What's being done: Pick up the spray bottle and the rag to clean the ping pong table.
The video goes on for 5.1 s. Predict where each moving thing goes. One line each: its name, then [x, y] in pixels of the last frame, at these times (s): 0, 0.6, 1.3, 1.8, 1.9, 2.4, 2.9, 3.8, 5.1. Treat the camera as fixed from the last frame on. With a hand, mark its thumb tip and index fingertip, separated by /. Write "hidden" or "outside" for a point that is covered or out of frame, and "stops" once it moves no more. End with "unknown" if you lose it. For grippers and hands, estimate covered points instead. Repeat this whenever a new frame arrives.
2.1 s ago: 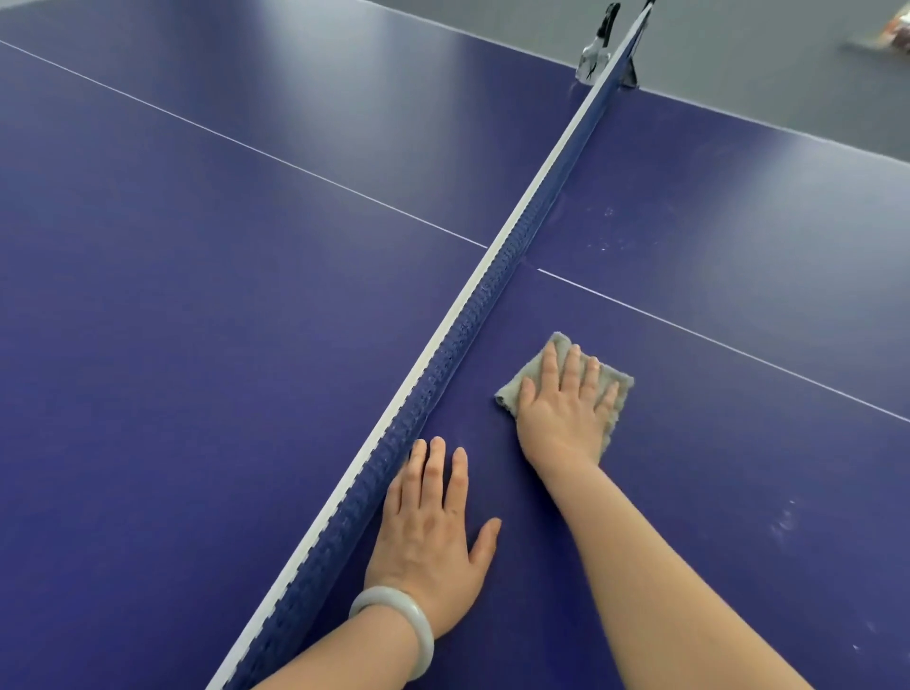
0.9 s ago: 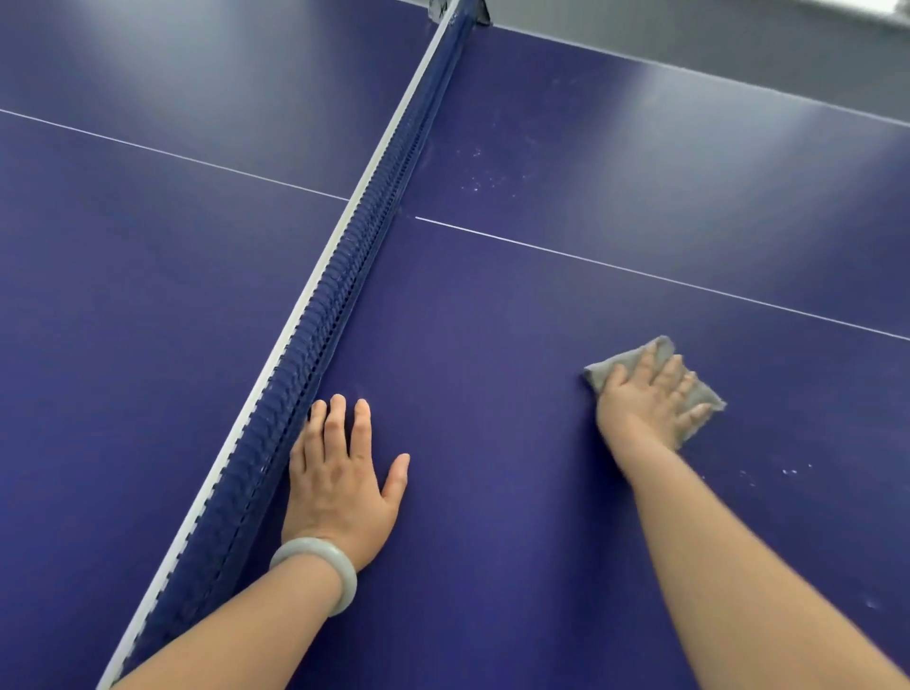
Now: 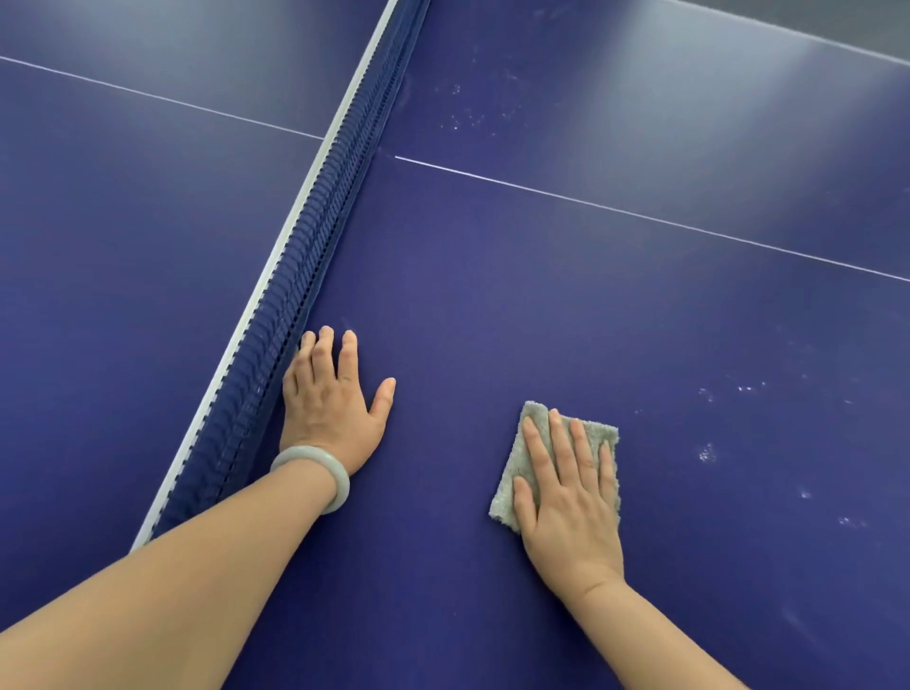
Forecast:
gray rag: [557, 468] [584, 488] [534, 585] [504, 427] [469, 385] [380, 367] [492, 561] outside outside
left hand: [385, 379]/[344, 336] [430, 524]/[393, 451] [415, 538]/[399, 453] [388, 547]/[323, 457] [387, 546]/[322, 459] [386, 546]/[319, 458] [384, 548]/[323, 458] outside/[472, 619] outside/[476, 615]
right hand: [528, 479]/[538, 421] [553, 496]/[559, 436] [490, 603]/[508, 527] [465, 429]/[485, 375] [428, 387]/[448, 337] [338, 385]/[325, 339] [457, 586]/[448, 513] outside outside

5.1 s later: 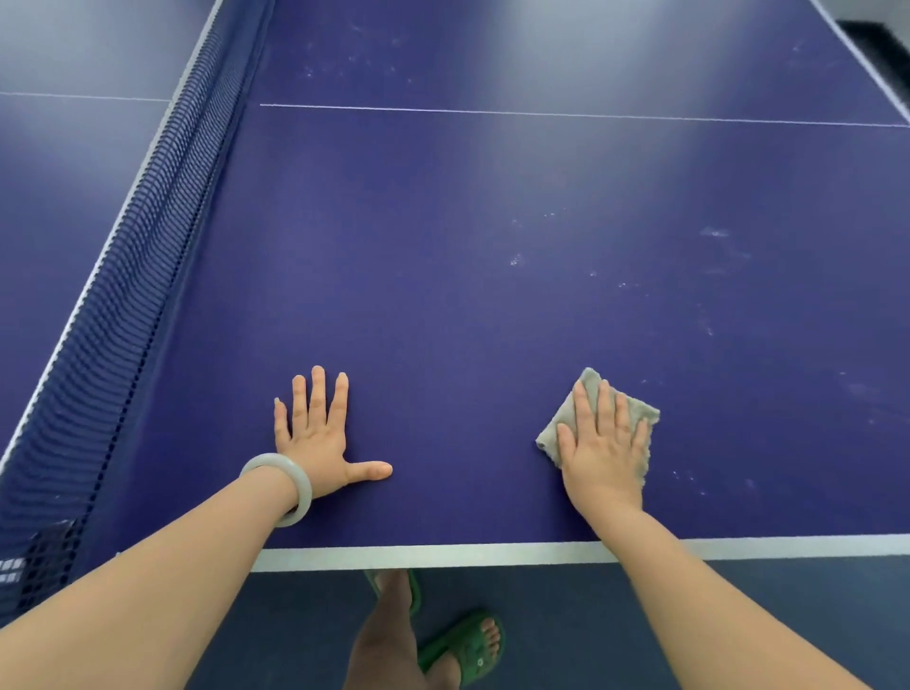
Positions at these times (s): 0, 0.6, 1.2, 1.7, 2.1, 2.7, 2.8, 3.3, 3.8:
gray rag: [600, 428] [737, 491] [725, 497] [769, 512] [664, 492] [676, 457] [632, 424] [702, 369] [790, 382]
left hand: [395, 465]/[337, 373] [532, 460]/[468, 370] [529, 461]/[465, 371] [530, 460]/[466, 371] [530, 456]/[466, 369] [608, 473]/[510, 389] stops
right hand: [570, 424]/[591, 384] [706, 478]/[729, 448] [695, 485]/[717, 447] [741, 512]/[736, 465] [633, 504]/[623, 451] [650, 467]/[636, 425] [603, 441]/[588, 397] [670, 363]/[692, 326] [759, 370]/[784, 344]

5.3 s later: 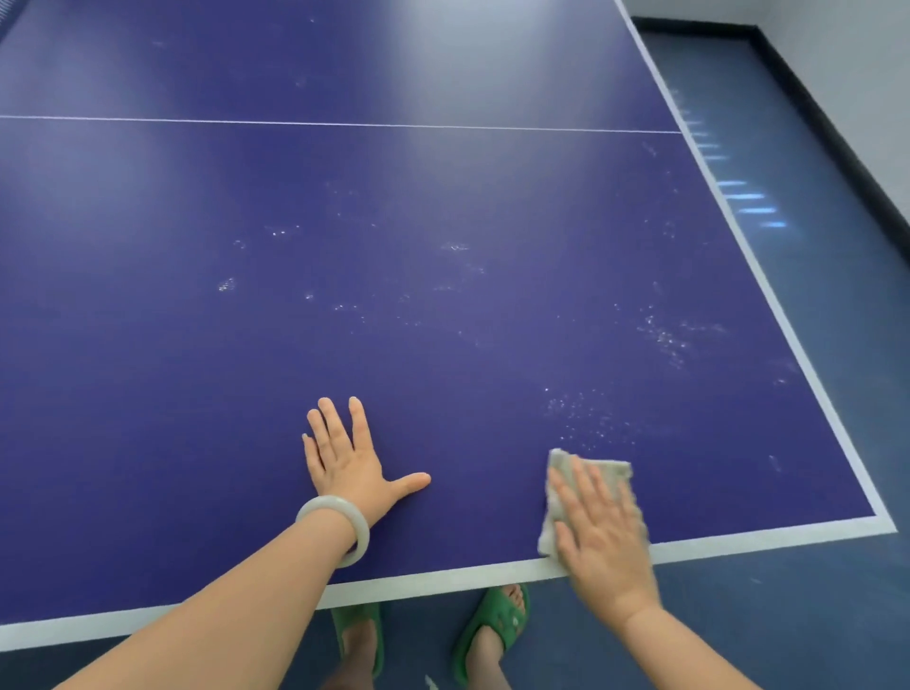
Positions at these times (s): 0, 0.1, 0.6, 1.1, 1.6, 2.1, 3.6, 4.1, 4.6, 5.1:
gray rag: [590, 508] [651, 493] [637, 484] [664, 499] [726, 500] [728, 443] [713, 438] [696, 420] [646, 363] [615, 342]
left hand: [430, 468]/[342, 395] [431, 467]/[344, 397] [430, 468]/[348, 395] [503, 434]/[444, 408] stops
right hand: [565, 523]/[561, 473] [625, 497]/[632, 456] [615, 497]/[601, 449] [639, 508]/[630, 460] [701, 510]/[683, 465] [704, 448]/[689, 407] [689, 435]/[699, 405] [668, 413]/[689, 383] [620, 358]/[637, 327] [594, 350]/[597, 312]

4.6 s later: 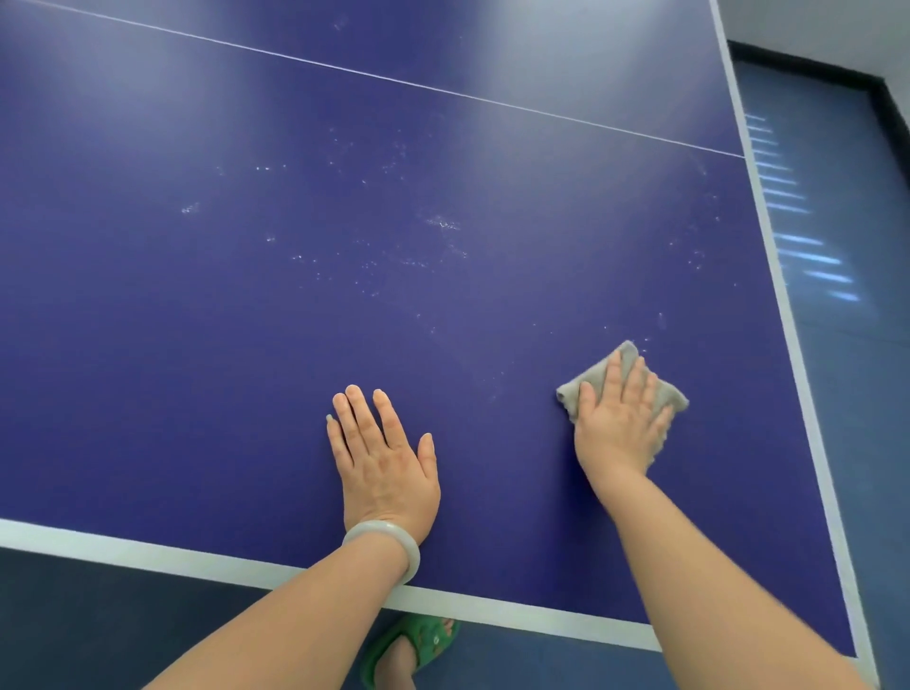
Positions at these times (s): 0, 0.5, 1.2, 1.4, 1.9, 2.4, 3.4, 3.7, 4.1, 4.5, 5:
gray rag: [621, 400] [592, 368] [630, 351] [510, 366] [568, 331] [628, 363] [748, 468] [785, 368] [772, 331] [715, 392] [675, 404]
left hand: [420, 435]/[369, 396] [422, 434]/[371, 395] [423, 434]/[372, 398] [423, 433]/[372, 397] [421, 436]/[373, 402] [420, 433]/[374, 409] [567, 363]/[517, 333] stops
right hand: [592, 387]/[623, 357] [566, 371]/[581, 329] [601, 342]/[624, 314] [485, 367]/[500, 324] [542, 323]/[568, 295] [602, 358]/[624, 324] [720, 479]/[707, 434] [764, 375]/[756, 339] [747, 332]/[748, 300] [685, 401]/[683, 361] [645, 416]/[650, 370]

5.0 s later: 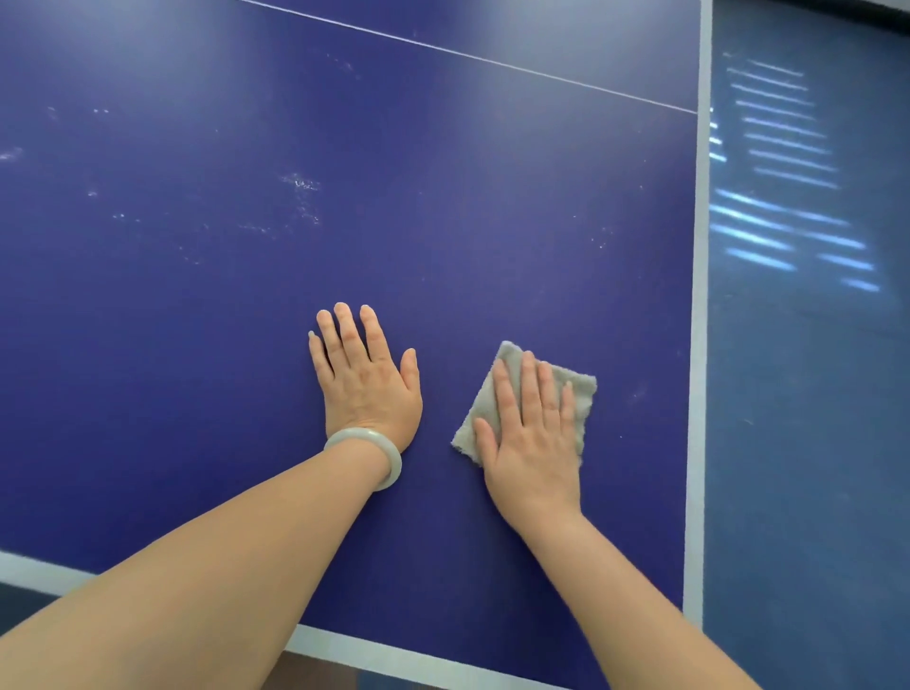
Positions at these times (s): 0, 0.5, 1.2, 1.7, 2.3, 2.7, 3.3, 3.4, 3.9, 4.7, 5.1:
gray rag: [528, 408] [524, 502] [669, 422] [665, 383] [664, 383] [688, 226] [680, 149] [667, 139] [569, 149] [661, 217] [581, 223]
left hand: [403, 352]/[358, 311] [401, 352]/[356, 311] [403, 354]/[357, 313] [401, 354]/[358, 312] [480, 274]/[441, 234] [483, 270]/[441, 251] [477, 276]/[439, 254] [476, 277]/[440, 254] [478, 274]/[440, 248] [479, 270]/[444, 238] [479, 275]/[443, 237]
right hand: [487, 420]/[509, 366] [490, 514]/[502, 450] [641, 413]/[678, 383] [642, 376]/[668, 340] [631, 386]/[640, 344] [658, 217]/[680, 186] [655, 143]/[677, 122] [638, 128]/[665, 111] [538, 149]/[542, 114] [635, 201]/[669, 183] [552, 216]/[565, 179]

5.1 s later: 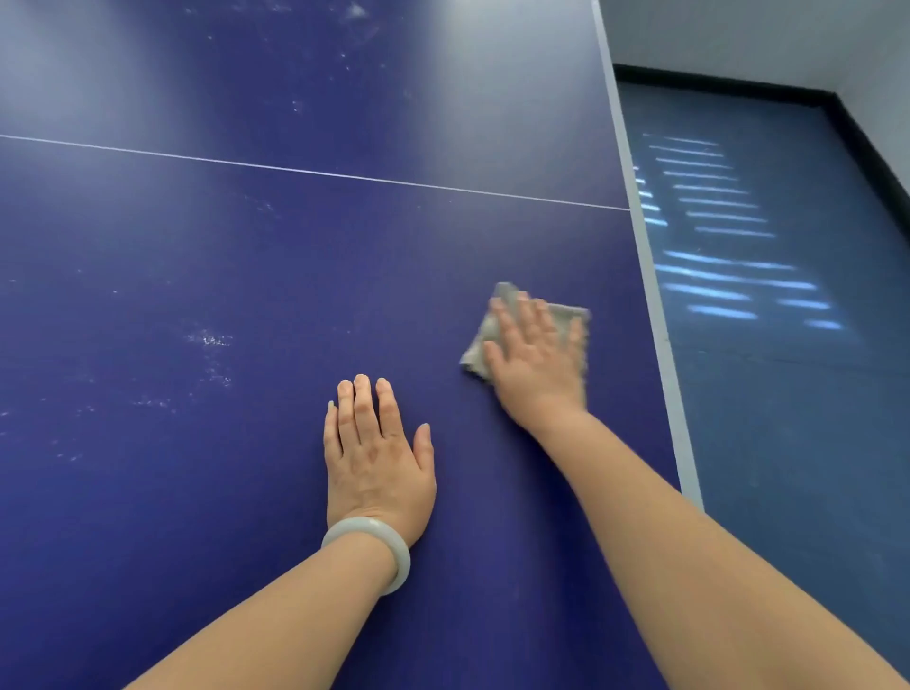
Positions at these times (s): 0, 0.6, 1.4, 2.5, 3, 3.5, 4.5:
gray rag: [529, 341] [604, 378] [620, 403] [592, 492] [641, 506] [450, 483] [338, 450]
left hand: [420, 425]/[375, 382] [385, 465]/[359, 409] [321, 548]/[293, 482] [322, 553]/[290, 484] [320, 552]/[291, 482] [320, 560]/[302, 505] outside
right hand: [496, 339]/[505, 297] [568, 369]/[594, 334] [580, 390]/[615, 361] [550, 489]/[580, 434] [601, 498]/[630, 451] [414, 476]/[446, 421] [305, 458]/[338, 405]

